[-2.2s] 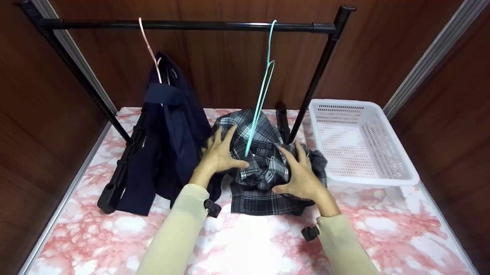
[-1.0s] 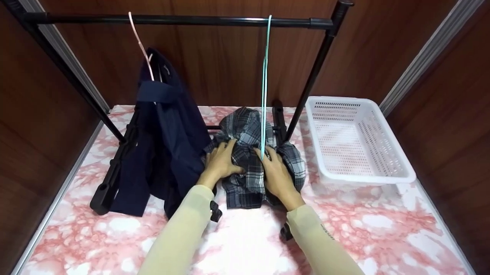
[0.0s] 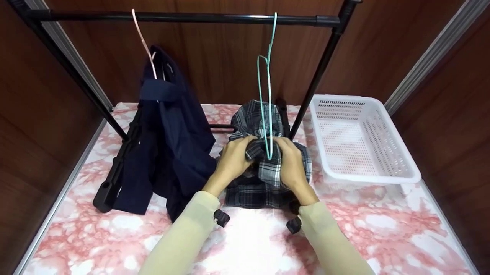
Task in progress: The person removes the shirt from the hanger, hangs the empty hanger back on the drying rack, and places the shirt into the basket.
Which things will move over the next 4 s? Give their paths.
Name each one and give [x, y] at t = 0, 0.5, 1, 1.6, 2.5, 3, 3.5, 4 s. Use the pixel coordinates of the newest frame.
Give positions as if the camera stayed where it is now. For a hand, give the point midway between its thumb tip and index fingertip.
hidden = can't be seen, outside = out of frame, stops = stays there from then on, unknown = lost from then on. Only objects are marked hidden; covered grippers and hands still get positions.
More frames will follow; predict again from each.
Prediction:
gray plaid shirt: [263, 155] [267, 162] [264, 163] [268, 158] [327, 142] [350, 134] [365, 127] [362, 122]
left hand: [258, 147] [261, 158] [259, 160] [265, 153] [323, 138] [346, 129] [362, 122] [357, 125]
right hand: [278, 141] [281, 156] [275, 169] [284, 149] [344, 125] [368, 117] [390, 110] [390, 116]

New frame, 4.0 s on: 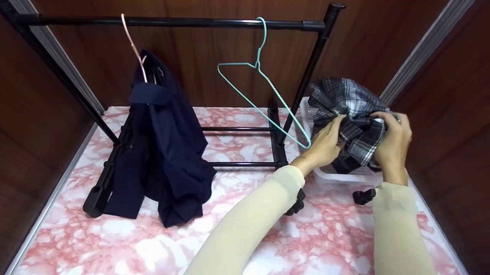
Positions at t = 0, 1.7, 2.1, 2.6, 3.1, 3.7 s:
gray plaid shirt: [350, 124] [339, 138] stops
left hand: [346, 127] [340, 153] [330, 147] [305, 150] [282, 149] [252, 145]

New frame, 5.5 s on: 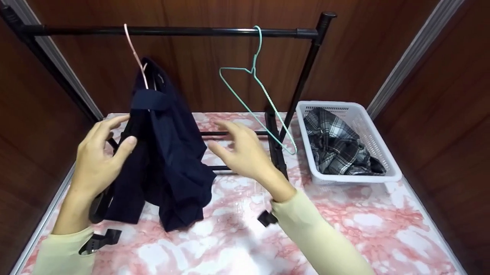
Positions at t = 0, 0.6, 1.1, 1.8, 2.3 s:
navy blue shirt: [159, 147] [159, 147] [161, 147] [165, 145] [173, 143]
pink hanger: [143, 74] [143, 74] [143, 74] [153, 71] [169, 67]
right hand: [215, 130] [176, 114] [169, 120] [195, 102] [211, 95]

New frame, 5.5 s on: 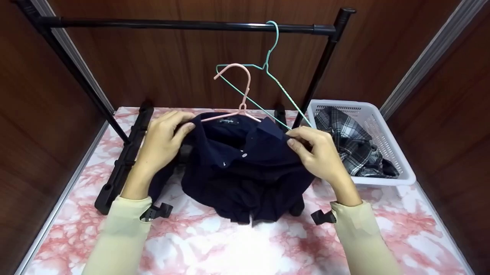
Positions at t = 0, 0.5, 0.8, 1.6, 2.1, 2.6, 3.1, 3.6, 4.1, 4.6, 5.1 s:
pink hanger: [242, 115] [238, 119] [238, 119] [238, 121] [237, 122] [236, 123] [235, 123] [230, 124] [228, 125] stops
left hand: [199, 119] [214, 118] [222, 117] [234, 114] [233, 115] [231, 117] [230, 117] [225, 118] [221, 118] [218, 118] [217, 117]
right hand: [291, 136] [287, 138] [286, 138] [283, 140] [281, 141] [277, 143] [281, 145] [287, 148] [297, 151] [304, 152] [306, 154]

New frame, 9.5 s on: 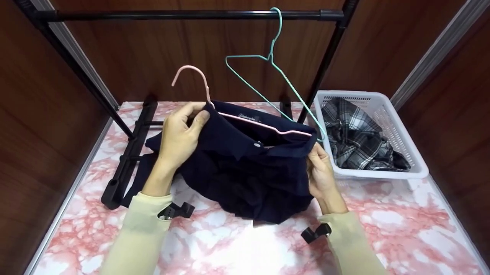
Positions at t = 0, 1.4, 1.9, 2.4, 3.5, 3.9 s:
navy blue shirt: [237, 163] [235, 163] [234, 163] [230, 158] [226, 163] [227, 164]
pink hanger: [221, 115] [220, 114] [220, 115] [223, 98] [216, 110] [217, 112]
left hand: [214, 108] [214, 108] [213, 108] [212, 98] [204, 105] [204, 107]
right hand: [312, 141] [305, 140] [305, 139] [284, 142] [279, 158] [302, 142]

